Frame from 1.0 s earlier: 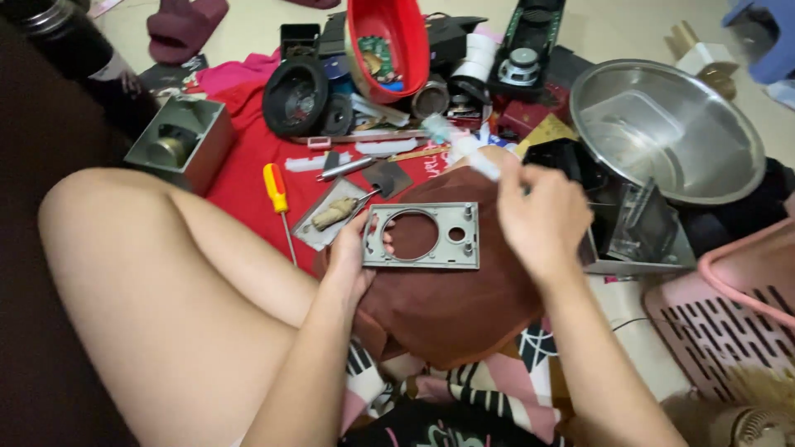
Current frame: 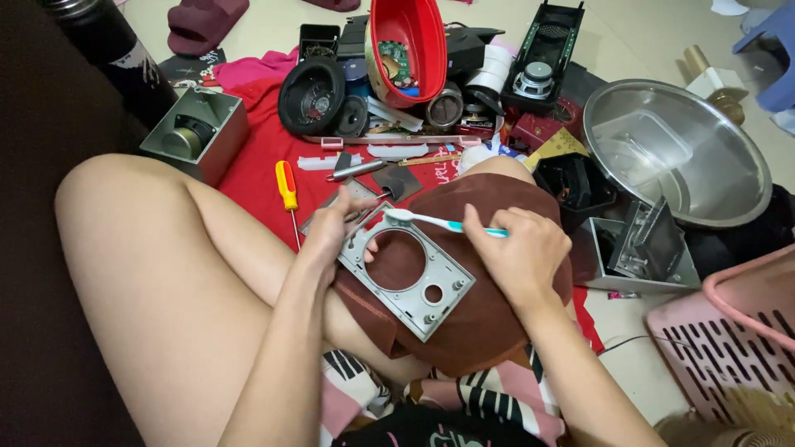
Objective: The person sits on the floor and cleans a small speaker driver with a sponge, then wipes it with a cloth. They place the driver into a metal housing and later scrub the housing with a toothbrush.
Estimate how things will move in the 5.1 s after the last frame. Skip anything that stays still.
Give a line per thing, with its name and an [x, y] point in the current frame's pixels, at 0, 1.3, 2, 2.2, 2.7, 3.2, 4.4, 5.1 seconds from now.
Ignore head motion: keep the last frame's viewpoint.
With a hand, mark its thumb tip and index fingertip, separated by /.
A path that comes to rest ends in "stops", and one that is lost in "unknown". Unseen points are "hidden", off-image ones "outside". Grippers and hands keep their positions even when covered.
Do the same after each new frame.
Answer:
gray speaker faceplate with round holes: [406, 272] [415, 266] [403, 277] [407, 282] [381, 257] [401, 267] [415, 273] [415, 274]
white and teal toothbrush: [452, 226] [471, 161] [433, 222] [435, 222] [444, 221] [438, 219] [434, 228] [435, 229]
left hand: [345, 189]/[376, 205] [397, 241]/[382, 237] [387, 243]/[382, 254] [393, 247]/[388, 261] [369, 235]/[365, 247] [384, 237]/[374, 245] [400, 241]/[405, 252] [402, 241]/[407, 252]
right hand: [469, 210]/[502, 245] [495, 183]/[483, 172] [445, 226]/[434, 219] [446, 226]/[436, 219] [449, 228]/[439, 219] stops

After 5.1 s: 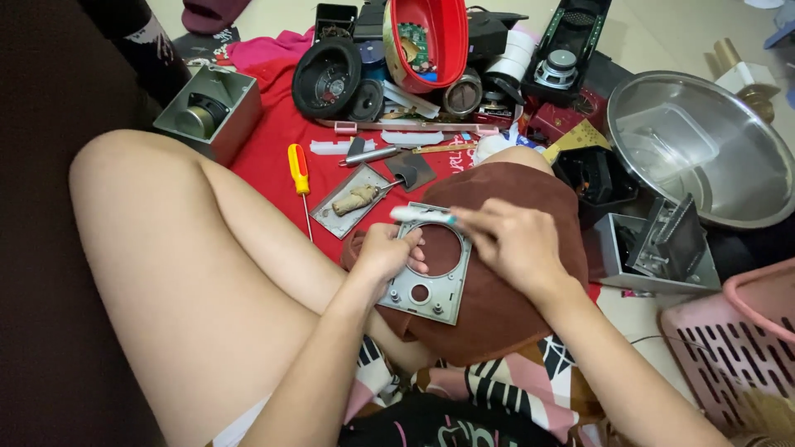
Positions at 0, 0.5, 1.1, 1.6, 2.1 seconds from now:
gray speaker faceplate with round holes: [427, 264] [430, 263] [427, 262] [428, 260] [421, 236]
white and teal toothbrush: [451, 220] [470, 212] [461, 218] [475, 220] [493, 180]
left hand: [415, 231]/[420, 242] [415, 229]/[419, 242] [414, 229]/[418, 241] [413, 227]/[418, 239] [395, 202]/[402, 217]
right hand: [470, 220]/[460, 214] [480, 219]/[469, 214] [484, 222]/[472, 220] [492, 225]/[483, 218] [503, 183]/[509, 192]

